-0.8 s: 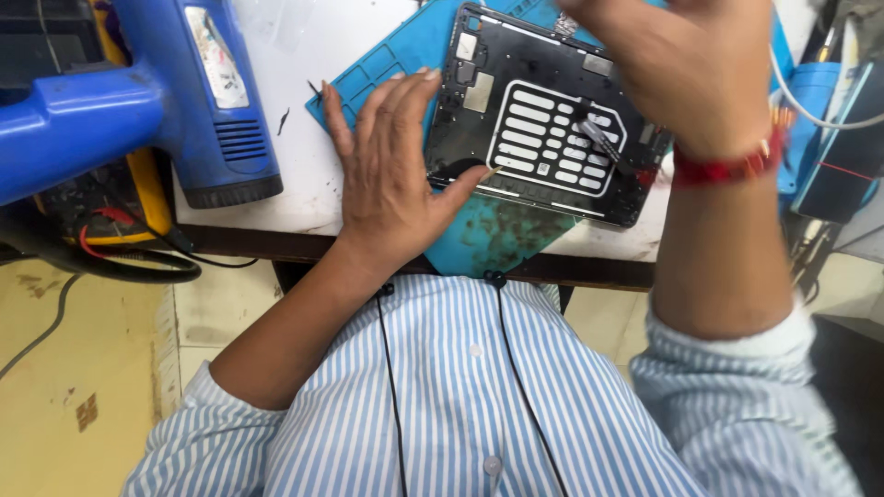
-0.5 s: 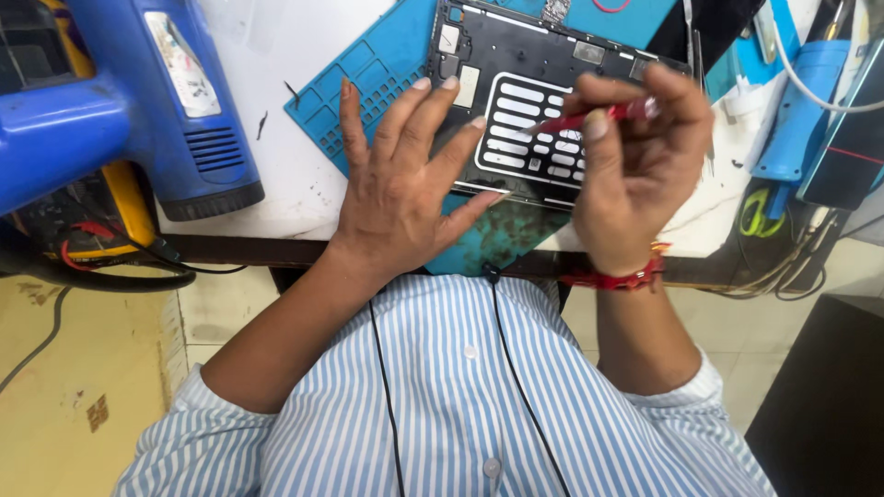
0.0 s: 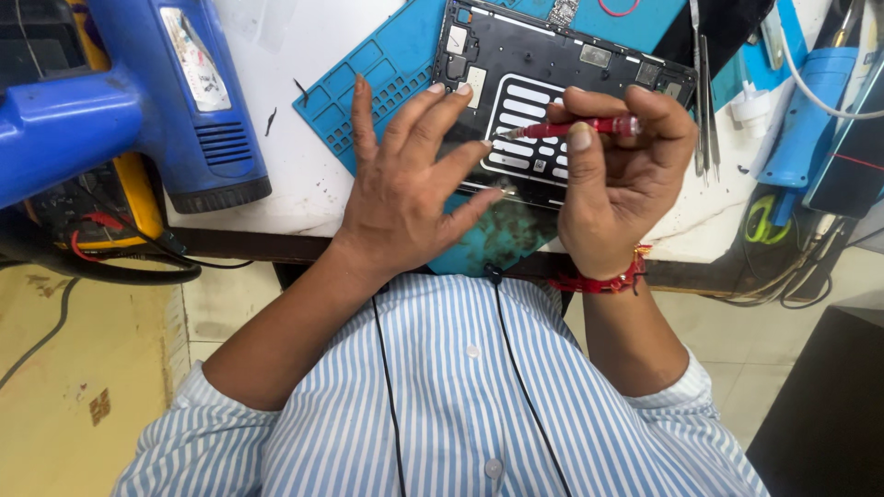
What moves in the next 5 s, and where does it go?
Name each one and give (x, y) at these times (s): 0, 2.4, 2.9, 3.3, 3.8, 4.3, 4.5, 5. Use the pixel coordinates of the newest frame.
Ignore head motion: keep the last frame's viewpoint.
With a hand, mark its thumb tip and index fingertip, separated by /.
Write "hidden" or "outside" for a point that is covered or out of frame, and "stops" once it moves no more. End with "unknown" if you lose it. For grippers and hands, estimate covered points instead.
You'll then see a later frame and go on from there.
red precision screwdriver: (569, 128) outside (520, 59) (538, 102) (558, 149) (560, 160) (557, 161) (551, 172)
left hand: (498, 191)/(479, 151) (492, 174)/(460, 138) (491, 176)/(460, 138) (493, 175)/(462, 138) (499, 195)/(463, 133) (486, 183)/(475, 173) (479, 180)/(469, 177) (473, 172)/(465, 162)
right hand: (576, 131)/(624, 101) outside unknown

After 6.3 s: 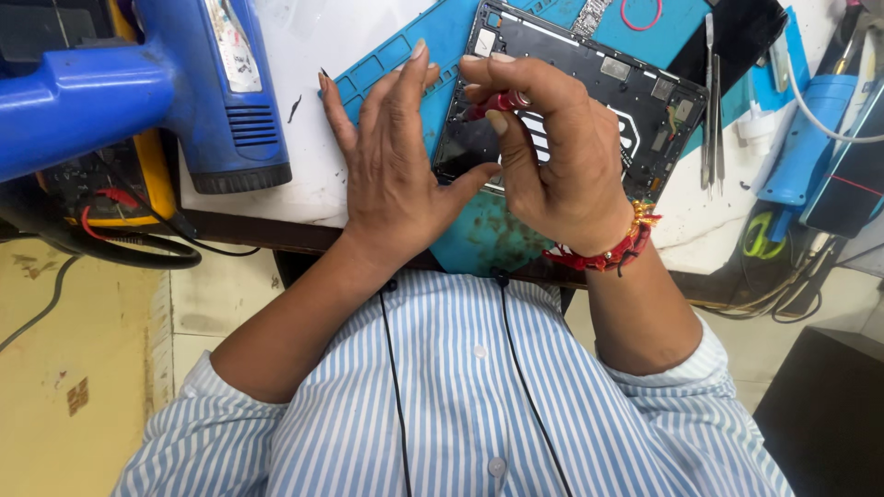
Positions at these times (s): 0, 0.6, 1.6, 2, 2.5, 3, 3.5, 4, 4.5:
red precision screwdriver: (497, 105) hidden hidden (631, 87) (592, 145) (583, 157) (561, 179) (542, 193) hidden
left hand: (498, 176)/(416, 54) (498, 173)/(425, 53) (493, 176)/(430, 64) (503, 179)/(439, 67) (480, 183)/(490, 135) (500, 179)/(492, 172) (505, 186)/(495, 161) (516, 215)/(494, 143) (519, 211)/(490, 144)
right hand: (495, 106)/(500, 62) (473, 106)/(526, 89) (478, 105)/(511, 99) (594, 99)/(627, 63) (579, 151)/(622, 120) (583, 159)/(627, 127) (551, 186)/(607, 135) (541, 197)/(561, 172) (521, 204)/(542, 187)

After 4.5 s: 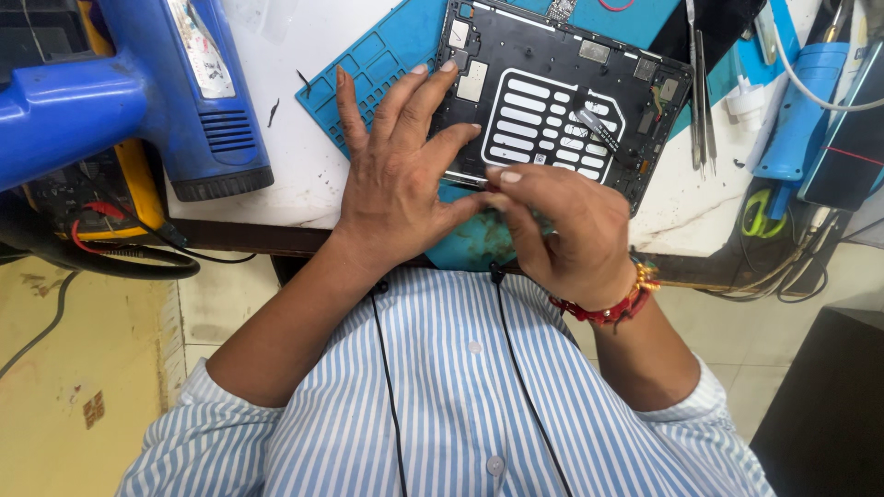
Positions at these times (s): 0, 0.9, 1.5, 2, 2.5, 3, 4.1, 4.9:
red precision screwdriver: hidden hidden hidden (591, 138) (556, 159) (561, 168) (536, 88) (464, 27)
left hand: (502, 200)/(468, 135) (492, 197)/(466, 138) (493, 196)/(468, 138) (496, 202)/(471, 141) (501, 204)/(497, 142) (490, 191)/(481, 178) (498, 190)/(400, 61) (492, 175)/(396, 46)
right hand: (497, 192)/(514, 172) (497, 198)/(541, 191) (492, 204)/(531, 199) (572, 138)/(586, 124) (569, 169)/(604, 149) (585, 167)/(624, 143) (557, 98)/(584, 51) (462, 24)/outside

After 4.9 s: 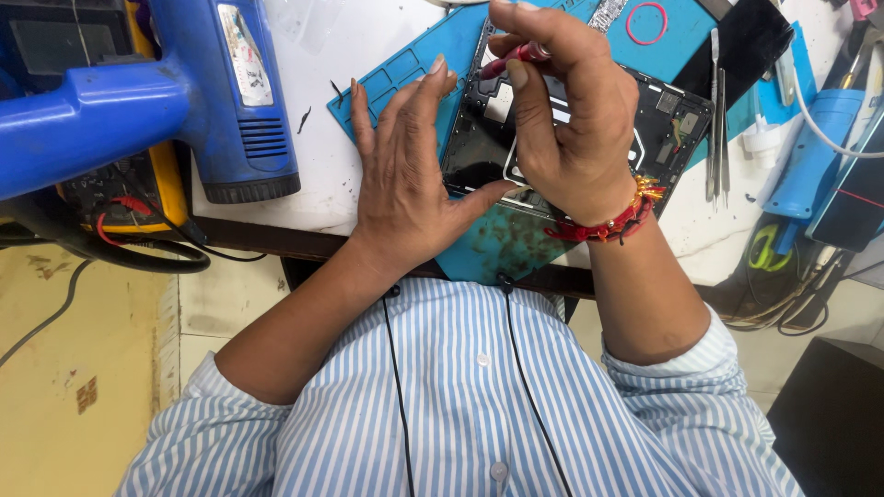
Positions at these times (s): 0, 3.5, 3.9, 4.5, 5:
red precision screwdriver: (511, 59) hidden hidden (597, 193) (579, 221)
left hand: (515, 197)/(436, 68) (511, 202)/(436, 71) (518, 226)/(456, 85) (516, 210)/(501, 176) (508, 206)/(500, 193)

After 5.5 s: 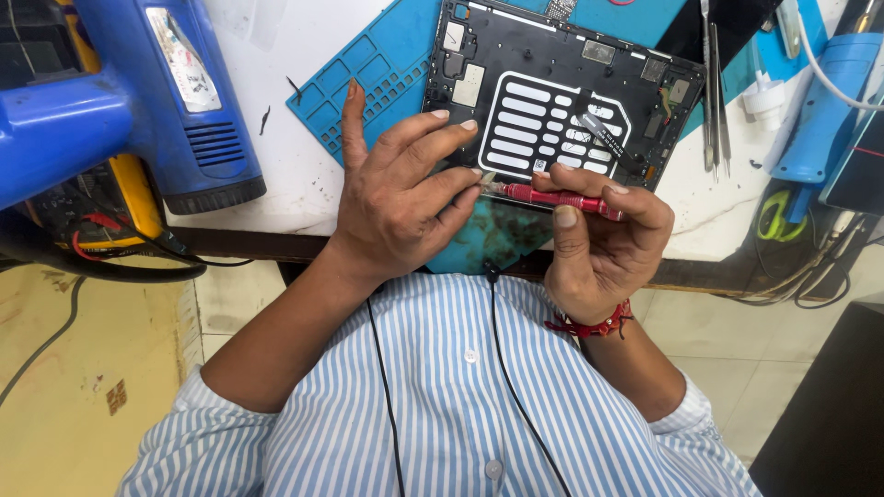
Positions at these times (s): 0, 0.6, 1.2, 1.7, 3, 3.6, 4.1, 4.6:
red precision screwdriver: (552, 199) (551, 201) (527, 211) (647, 72) (613, 61) (641, 38) hidden hidden
left hand: (481, 186)/(470, 183) (481, 186)/(469, 184) (475, 188)/(468, 184) (493, 206)/(472, 169) (490, 246)/(475, 228) (427, 174)/(403, 126) (419, 167)/(396, 119) (507, 253)/(508, 213)
right hand: (567, 210)/(610, 189) (558, 216)/(598, 197) (533, 229)/(567, 211) (660, 86)/(718, 45) (633, 53)/(677, 53) (644, 36)/(674, 31) (723, 40)/outside (572, 145)/(617, 79)

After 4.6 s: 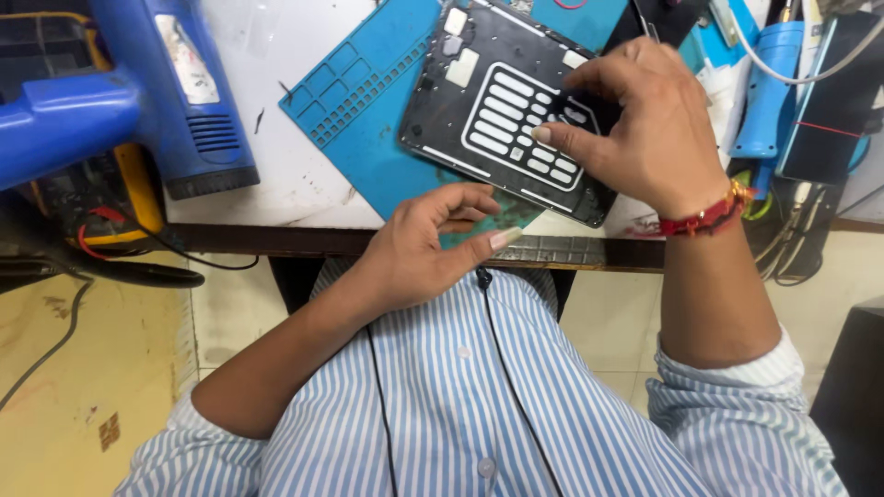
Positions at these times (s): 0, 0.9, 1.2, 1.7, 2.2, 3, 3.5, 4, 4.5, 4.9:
black tablet chassis: (532, 108) (517, 82) (547, 91) (798, 89) (432, 60) (349, 109) (390, 139) (398, 157) (401, 156) (407, 154)
tiny metal part: hidden hidden hidden (442, 79) hidden hidden hidden hidden (588, 135) (601, 140)
left hand: (495, 237)/(495, 202) (416, 56)/(464, 59) outside (617, 266)/(651, 242) (342, 144)/(362, 123) (272, 173)/(319, 147) (320, 172)/(369, 166) (340, 177)/(378, 168) stops
right hand: (550, 135)/(585, 70) (627, 69)/(617, 90) (628, 125)/(613, 147) (830, 126)/(780, 88) (572, 136)/(554, 128) (502, 52)/(502, 37) (569, 66)/(610, 53) (558, 106)/(600, 85) (612, 120)/(645, 95) (626, 121)/(643, 99)

